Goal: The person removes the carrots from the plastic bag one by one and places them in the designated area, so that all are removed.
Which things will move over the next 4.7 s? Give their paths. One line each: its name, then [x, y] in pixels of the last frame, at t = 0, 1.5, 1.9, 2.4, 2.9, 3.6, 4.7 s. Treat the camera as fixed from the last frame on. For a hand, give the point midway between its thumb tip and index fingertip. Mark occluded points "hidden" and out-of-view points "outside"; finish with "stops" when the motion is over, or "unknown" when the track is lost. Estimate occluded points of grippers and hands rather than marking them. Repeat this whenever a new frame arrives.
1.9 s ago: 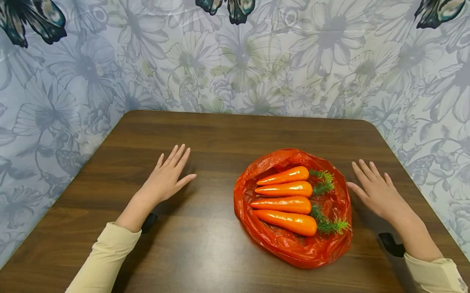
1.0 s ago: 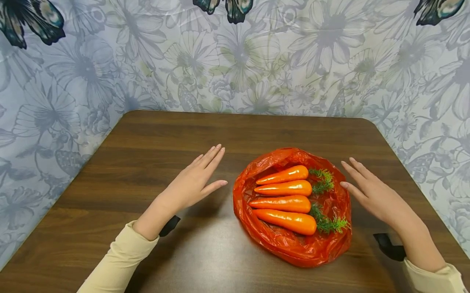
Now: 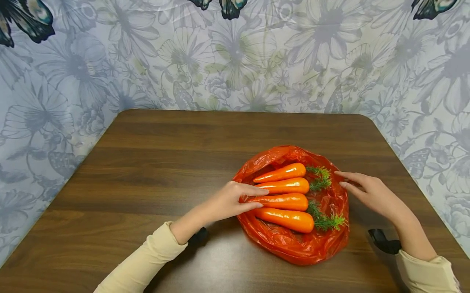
orange carrot with green top: [287, 219] [289, 219] [290, 218] [292, 215] [292, 213] [293, 210] [271, 191]
left hand: [266, 202] [267, 215] [268, 213] [269, 208] [268, 205] [266, 199] [240, 184]

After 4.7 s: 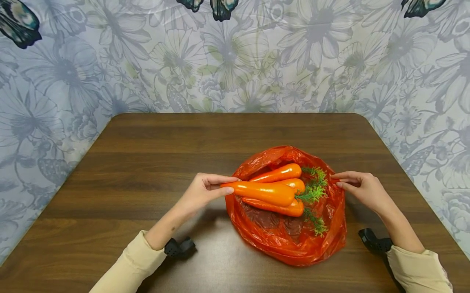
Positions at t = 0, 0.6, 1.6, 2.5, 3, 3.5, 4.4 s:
orange carrot with green top: [266, 192] [209, 189] [179, 195] [170, 204] [173, 205] stops
left hand: [235, 186] [179, 187] [150, 194] [141, 201] [148, 204] [149, 204] [167, 188]

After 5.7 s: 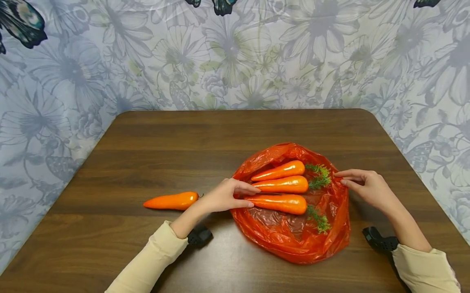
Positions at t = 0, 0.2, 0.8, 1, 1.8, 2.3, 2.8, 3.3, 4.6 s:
orange carrot with green top: [282, 203] [282, 204] [282, 203] [283, 204] [280, 200] [276, 193] [257, 181] [218, 177] [173, 181]
left hand: [258, 200] [259, 202] [261, 204] [261, 203] [259, 192] [251, 185] [229, 174] [192, 172] [150, 178]
right hand: [341, 179] [340, 179] [339, 179] [339, 180] [339, 180] [339, 180] [339, 181] [338, 186] [338, 189]

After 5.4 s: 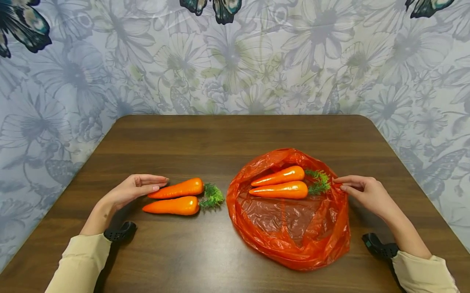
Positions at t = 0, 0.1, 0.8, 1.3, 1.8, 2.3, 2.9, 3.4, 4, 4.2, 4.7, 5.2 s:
orange carrot with green top: [283, 190] [283, 190] [283, 190] [283, 190] [283, 190] [285, 192] [287, 192] [288, 191] [287, 188] [289, 186] [294, 183] [295, 185]
left hand: [159, 184] [159, 184] [182, 173] [241, 182] [262, 189] [264, 192] [264, 195] [266, 191] [262, 184] [262, 182] [263, 179] [266, 182]

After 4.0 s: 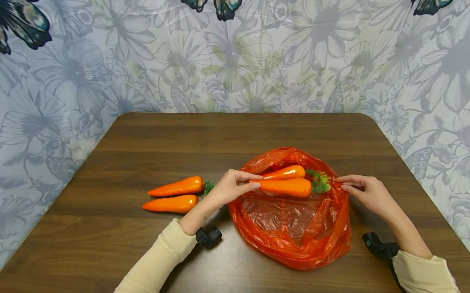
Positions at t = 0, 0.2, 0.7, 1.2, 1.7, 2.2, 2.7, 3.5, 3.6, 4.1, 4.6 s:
orange carrot with green top: [286, 187] [289, 186] [294, 183] [295, 184] [298, 190] [296, 178] [253, 157] [204, 153] [199, 154] [186, 163] [183, 169]
left hand: [262, 183] [262, 181] [262, 178] [266, 181] [270, 185] [262, 175] [221, 158] [172, 158] [167, 158] [156, 165] [156, 170]

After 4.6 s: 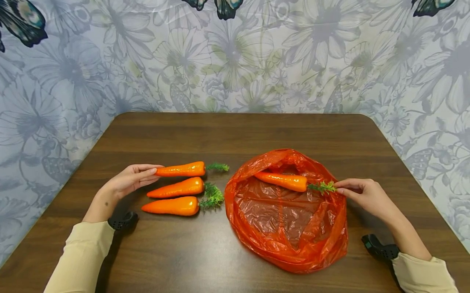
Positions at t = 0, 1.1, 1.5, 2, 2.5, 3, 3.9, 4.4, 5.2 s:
orange carrot with green top: [286, 181] [286, 181] [286, 181] [286, 181] [286, 181] [289, 183] [294, 183] [299, 179] [242, 158]
left hand: [155, 170] [155, 168] [170, 151] [249, 159] [280, 169] [276, 179] [277, 183] [281, 180] [226, 162]

